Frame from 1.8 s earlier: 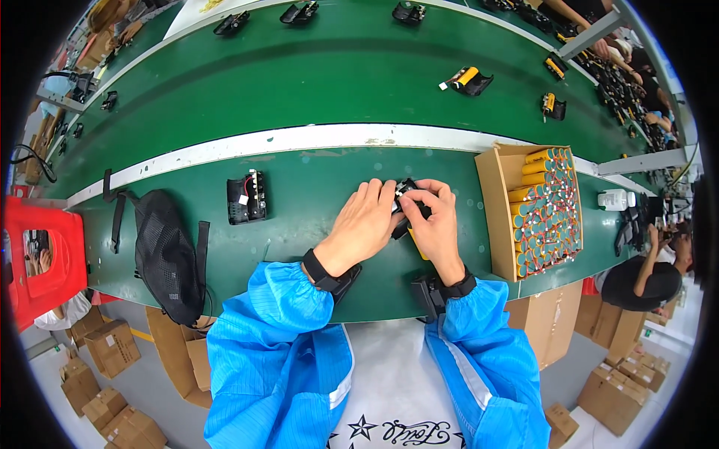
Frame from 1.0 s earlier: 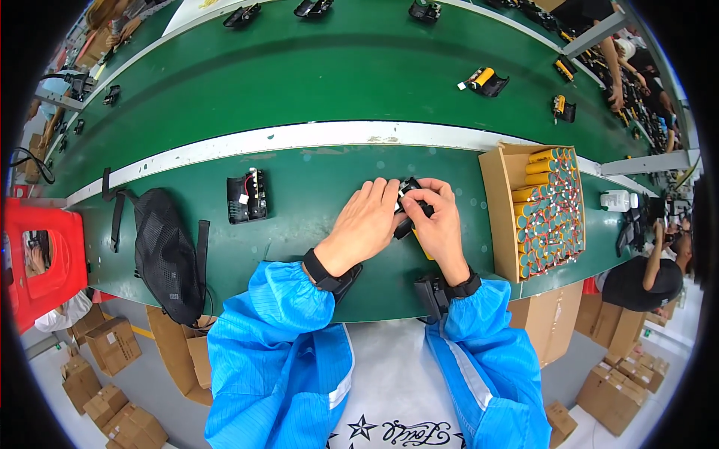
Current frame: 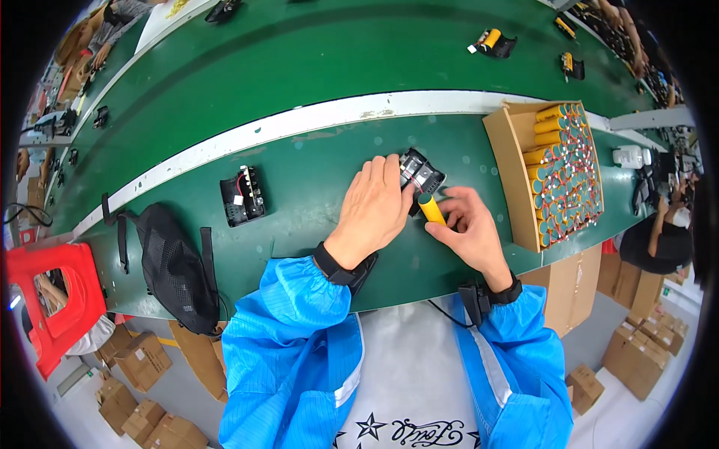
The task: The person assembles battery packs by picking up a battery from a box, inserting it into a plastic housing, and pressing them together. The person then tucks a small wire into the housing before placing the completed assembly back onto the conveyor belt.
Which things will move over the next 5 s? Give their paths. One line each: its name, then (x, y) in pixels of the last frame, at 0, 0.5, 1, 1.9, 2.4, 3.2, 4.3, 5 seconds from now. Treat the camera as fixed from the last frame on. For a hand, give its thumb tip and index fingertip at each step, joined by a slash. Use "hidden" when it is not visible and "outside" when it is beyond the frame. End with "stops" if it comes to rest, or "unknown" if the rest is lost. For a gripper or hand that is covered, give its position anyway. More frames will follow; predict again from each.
black plastic housing: (420, 176) (427, 176) (427, 173) (437, 170) (449, 173) (451, 111) (407, 29) (407, 29)
yellow battery with wire: (433, 212) (455, 187) (441, 180) (439, 172) (454, 169) (443, 96) (397, 26) (397, 26)
black plastic housing: hidden hidden hidden hidden hidden hidden (343, 63) (376, 188)
yellow battery with wire: hidden hidden hidden hidden hidden (548, 115) (463, 280) (429, 265)
left hand: (406, 191)/(396, 161) (406, 195)/(390, 164) (391, 203)/(387, 162) (373, 207)/(381, 185) (396, 186)/(381, 171) (403, 133)/(376, 126) (345, 82)/(342, 78) (415, 239)/(411, 232)
right hand: (435, 221)/(439, 198) (436, 203)/(442, 181) (403, 206)/(403, 188) (386, 203)/(402, 156) (405, 204)/(430, 154) (544, 116)/(555, 107) (467, 255)/(443, 249) (418, 243)/(405, 253)

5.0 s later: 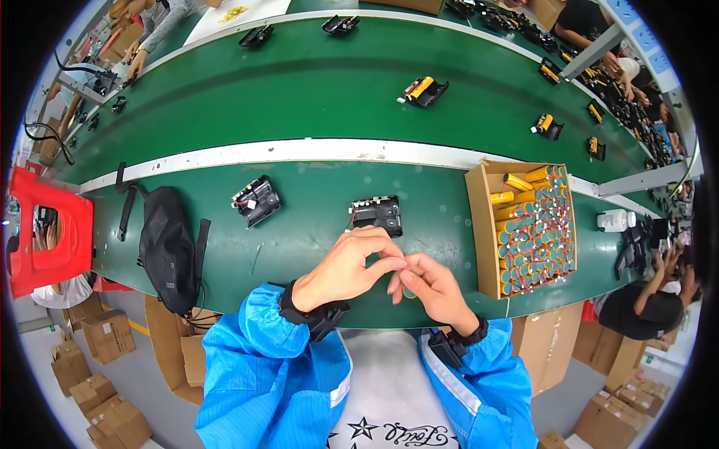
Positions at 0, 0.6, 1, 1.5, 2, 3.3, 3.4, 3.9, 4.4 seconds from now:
yellow battery with wire: (409, 291) (388, 255) (394, 259) (394, 257) (400, 245) (383, 216) (380, 216) (376, 208) (367, 209)
left hand: (401, 265)/(398, 259) (375, 221)/(364, 200) (376, 221)/(364, 201) (377, 225)/(366, 209) (379, 224)/(365, 209) (359, 241)/(362, 212) (355, 242)/(364, 219) (342, 240)/(359, 215) (361, 224)/(359, 199)
right hand: (402, 269)/(389, 277) (384, 213)/(383, 212) (382, 210)/(383, 207) (382, 210)/(382, 206) (401, 253)/(401, 241) (376, 235)/(373, 213) (374, 234)/(374, 209) (368, 229)/(374, 202) (367, 230)/(386, 189)

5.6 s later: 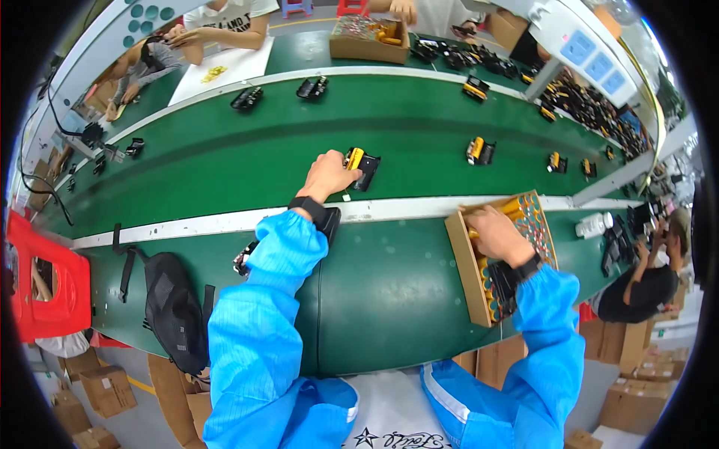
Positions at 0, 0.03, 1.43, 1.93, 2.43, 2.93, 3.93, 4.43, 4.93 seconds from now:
black plastic housing: (312, 88) (312, 88) (362, 263) (349, 266) (349, 266) (350, 267) (353, 264) (358, 263) (362, 265)
yellow battery with wire: (476, 233) (476, 228) (414, 291) (392, 325) (396, 322) (371, 302) (386, 308) (392, 310) (388, 296)
left hand: (360, 178)/(341, 175) (358, 172)/(339, 168) (373, 296)/(367, 289) (384, 295)/(380, 294) (371, 291)/(369, 274) (355, 277)/(349, 251) stops
right hand: (478, 235)/(469, 222) (481, 234)/(475, 220) (428, 275)/(409, 288) (380, 314)/(387, 333) (382, 296)/(374, 294) (365, 263)/(366, 258) (362, 266)/(362, 261) (366, 266)/(364, 267) (384, 291)/(390, 281)

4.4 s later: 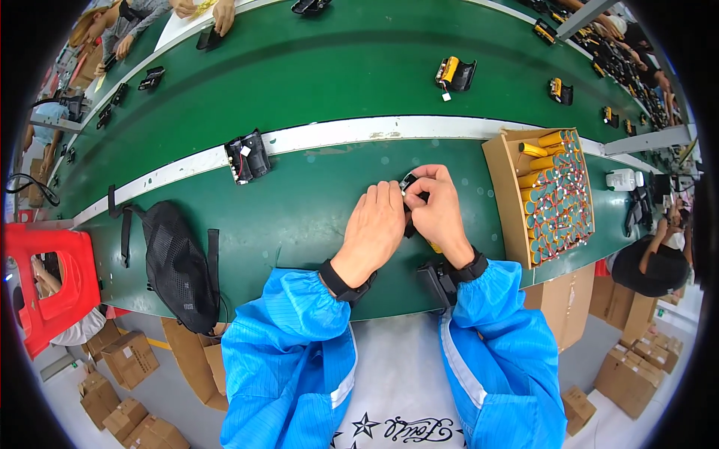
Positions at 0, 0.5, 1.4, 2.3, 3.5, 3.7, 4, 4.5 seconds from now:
black plastic housing: (411, 193) (411, 198) (413, 192) (409, 193) (458, 137) (418, 59) stops
yellow battery with wire: (434, 245) (426, 230) (426, 201) (415, 195) (450, 122) (409, 46) stops
black plastic housing: (209, 38) (209, 38) (209, 38) (209, 38) (209, 38) (209, 38) (209, 38) outside
yellow battery with wire: hidden hidden hidden hidden hidden hidden (537, 153) (542, 275)
left hand: (399, 211)/(392, 186) (404, 211)/(391, 182) (401, 214)/(389, 185) (371, 230)/(390, 205) (398, 148)/(375, 135) (381, 77)/(357, 75) (353, 20)/(348, 16) (341, 16)/(340, 14)
right hand: (411, 197)/(409, 197) (433, 225)/(438, 214) (411, 221)/(414, 196) (399, 217)/(405, 191) (526, 158)/(523, 152) (517, 151)/(515, 147) (540, 160)/(541, 148) (547, 254)/(537, 250)

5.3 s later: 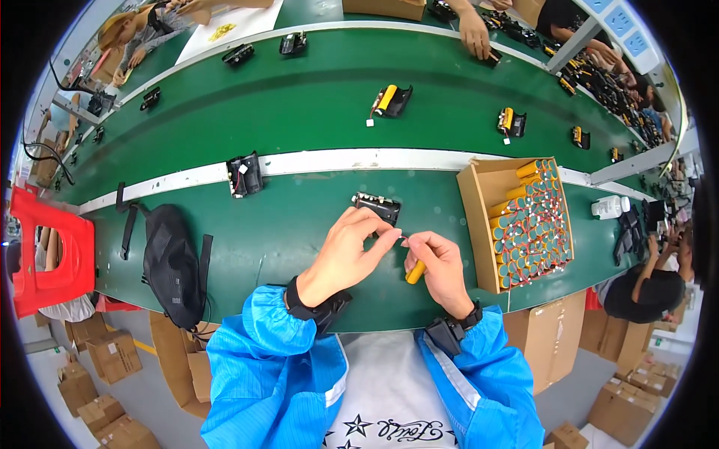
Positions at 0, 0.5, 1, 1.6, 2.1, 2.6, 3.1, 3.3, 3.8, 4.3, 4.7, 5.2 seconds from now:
yellow battery with wire: (417, 271) (400, 275) (398, 268) (394, 258) (390, 258) (399, 255) (416, 225) (415, 222) (398, 215) (383, 212) (380, 213) (376, 211)
left hand: (389, 241)/(389, 234) (369, 219)/(371, 191) (363, 225)/(366, 192) (371, 224)/(368, 197) (372, 222)/(370, 194) (376, 224)/(367, 197) (379, 228)/(368, 200) (381, 231)/(369, 203) (376, 232)/(365, 203) (362, 241)/(366, 207) (356, 238)/(363, 221) (357, 239)/(364, 215)
right hand: (413, 241)/(403, 246) (397, 240)/(389, 244) (396, 230)/(389, 232) (387, 210)/(389, 207) (380, 209)/(381, 205) (386, 218)/(391, 214) (424, 230)/(418, 217) (418, 230)/(415, 213) (384, 234)/(397, 214) (371, 232)/(374, 212) (369, 233)/(378, 199) (366, 233)/(374, 201)

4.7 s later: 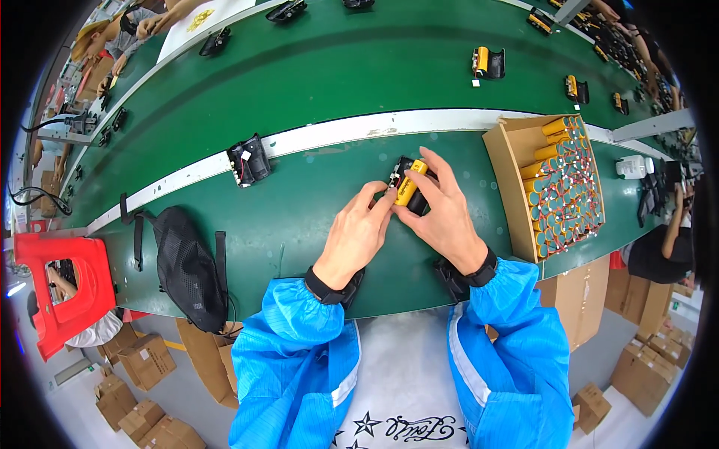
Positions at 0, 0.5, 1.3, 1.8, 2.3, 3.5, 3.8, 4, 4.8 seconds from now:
left hand: (387, 213)/(393, 193) (389, 214)/(394, 188) (405, 185)/(393, 178) (407, 224)/(398, 171) (412, 217)/(396, 167) (422, 215)/(402, 171) (420, 213)/(402, 165) (415, 218)/(400, 166) (410, 188)/(392, 174)
right hand: (400, 206)/(407, 169) (397, 206)/(402, 171) (404, 208)/(409, 167) (403, 201)/(412, 162) (398, 194)/(412, 153) (403, 193)/(413, 158) (404, 193)/(414, 156) (402, 198)/(413, 160) (554, 136)/(556, 123)

